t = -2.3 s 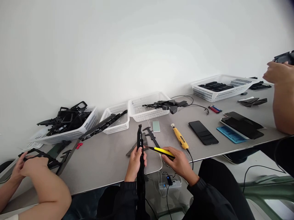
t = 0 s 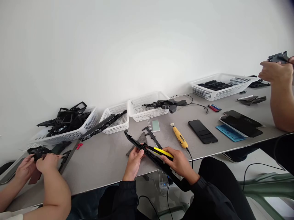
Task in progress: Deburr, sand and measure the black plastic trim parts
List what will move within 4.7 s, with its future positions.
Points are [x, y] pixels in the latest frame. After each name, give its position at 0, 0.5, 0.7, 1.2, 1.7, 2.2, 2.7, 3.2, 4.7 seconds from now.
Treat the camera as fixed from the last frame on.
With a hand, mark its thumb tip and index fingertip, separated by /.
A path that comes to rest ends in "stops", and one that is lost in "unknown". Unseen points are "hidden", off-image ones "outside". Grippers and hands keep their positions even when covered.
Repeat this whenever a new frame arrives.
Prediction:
long black plastic trim part: [156, 161] [156, 161] [156, 161] [155, 160] [148, 163] [143, 167] [141, 165] [142, 160] [145, 157]
left hand: [143, 149]/[144, 144] [143, 149]/[144, 144] [143, 149]/[144, 144] [142, 149]/[144, 143] [131, 145]/[134, 141] [141, 148]/[141, 145] [144, 150]/[142, 145] [142, 146]/[144, 143] [150, 152]/[150, 145]

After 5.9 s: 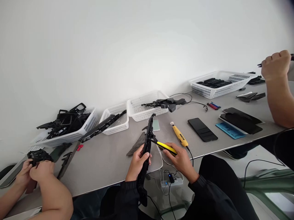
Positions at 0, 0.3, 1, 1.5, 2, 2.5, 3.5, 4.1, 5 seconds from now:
left hand: [150, 152]/[150, 145] [150, 152]/[150, 145] [150, 152]/[150, 145] [150, 152]/[150, 145] [150, 152]/[151, 145] [150, 152]/[151, 145] [148, 150]/[148, 151] [141, 146]/[146, 149] [146, 149]/[144, 145]
right hand: [164, 150]/[163, 147] [165, 148]/[164, 145] [163, 153]/[162, 150] [164, 150]/[163, 148] [163, 152]/[162, 149] [164, 149]/[163, 147] [165, 149]/[164, 147] [164, 150]/[163, 148] [163, 154]/[163, 153]

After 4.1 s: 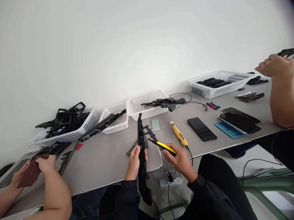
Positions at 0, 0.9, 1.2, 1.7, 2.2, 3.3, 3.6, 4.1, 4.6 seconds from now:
long black plastic trim part: [142, 156] [147, 154] [147, 155] [147, 155] [147, 155] [147, 155] [146, 154] [138, 153] [144, 149]
yellow and black utility knife: [164, 146] [162, 150] stops
left hand: [141, 145]/[145, 149] [146, 148]/[144, 144] [147, 149]/[144, 144] [147, 148]/[144, 144] [147, 148]/[144, 144] [146, 148]/[144, 143] [144, 147]/[142, 142] [136, 144]/[138, 146] [143, 146]/[140, 138]
right hand: [164, 150]/[163, 147] [162, 154]/[162, 152] [162, 155]/[162, 153] [162, 155]/[161, 153] [162, 155]/[161, 153] [163, 154]/[162, 152] [163, 153]/[163, 152] [163, 153]/[163, 152] [162, 155]/[161, 153]

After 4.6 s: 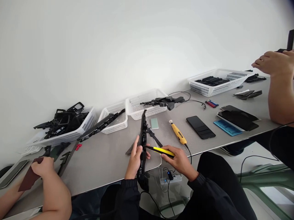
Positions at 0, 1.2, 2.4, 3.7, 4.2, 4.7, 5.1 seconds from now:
long black plastic trim part: [143, 149] [146, 146] [147, 146] [143, 147] [144, 153] [147, 156] [147, 155]
left hand: [142, 145]/[140, 137] [147, 153]/[148, 141] [148, 153]/[149, 141] [145, 147]/[140, 151] [144, 147]/[148, 152] stops

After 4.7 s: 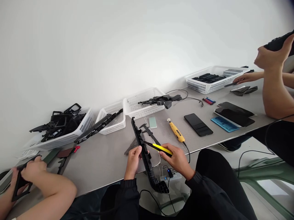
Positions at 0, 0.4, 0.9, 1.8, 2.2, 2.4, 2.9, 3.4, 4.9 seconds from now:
long black plastic trim part: [146, 155] [145, 154] [146, 154] [144, 146] [145, 146] [146, 145] [146, 144] [146, 144] [143, 138]
left hand: [141, 146]/[147, 151] [142, 146]/[147, 151] [142, 146]/[147, 151] [143, 151]/[143, 138] [144, 152]/[146, 141] [143, 152]/[146, 142] [143, 153]/[145, 142] [143, 153]/[146, 142] [146, 150]/[142, 137]

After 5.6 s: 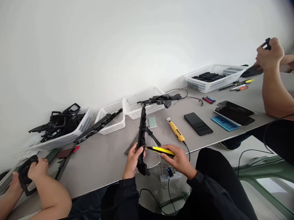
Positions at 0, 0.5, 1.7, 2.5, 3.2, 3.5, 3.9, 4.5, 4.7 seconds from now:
left hand: [144, 146]/[145, 145] [142, 150]/[146, 143] [147, 151]/[144, 140] [140, 145]/[143, 139] [141, 147]/[141, 136] [141, 147]/[139, 137] [144, 149]/[140, 137] [144, 150]/[142, 139] [144, 150]/[143, 139]

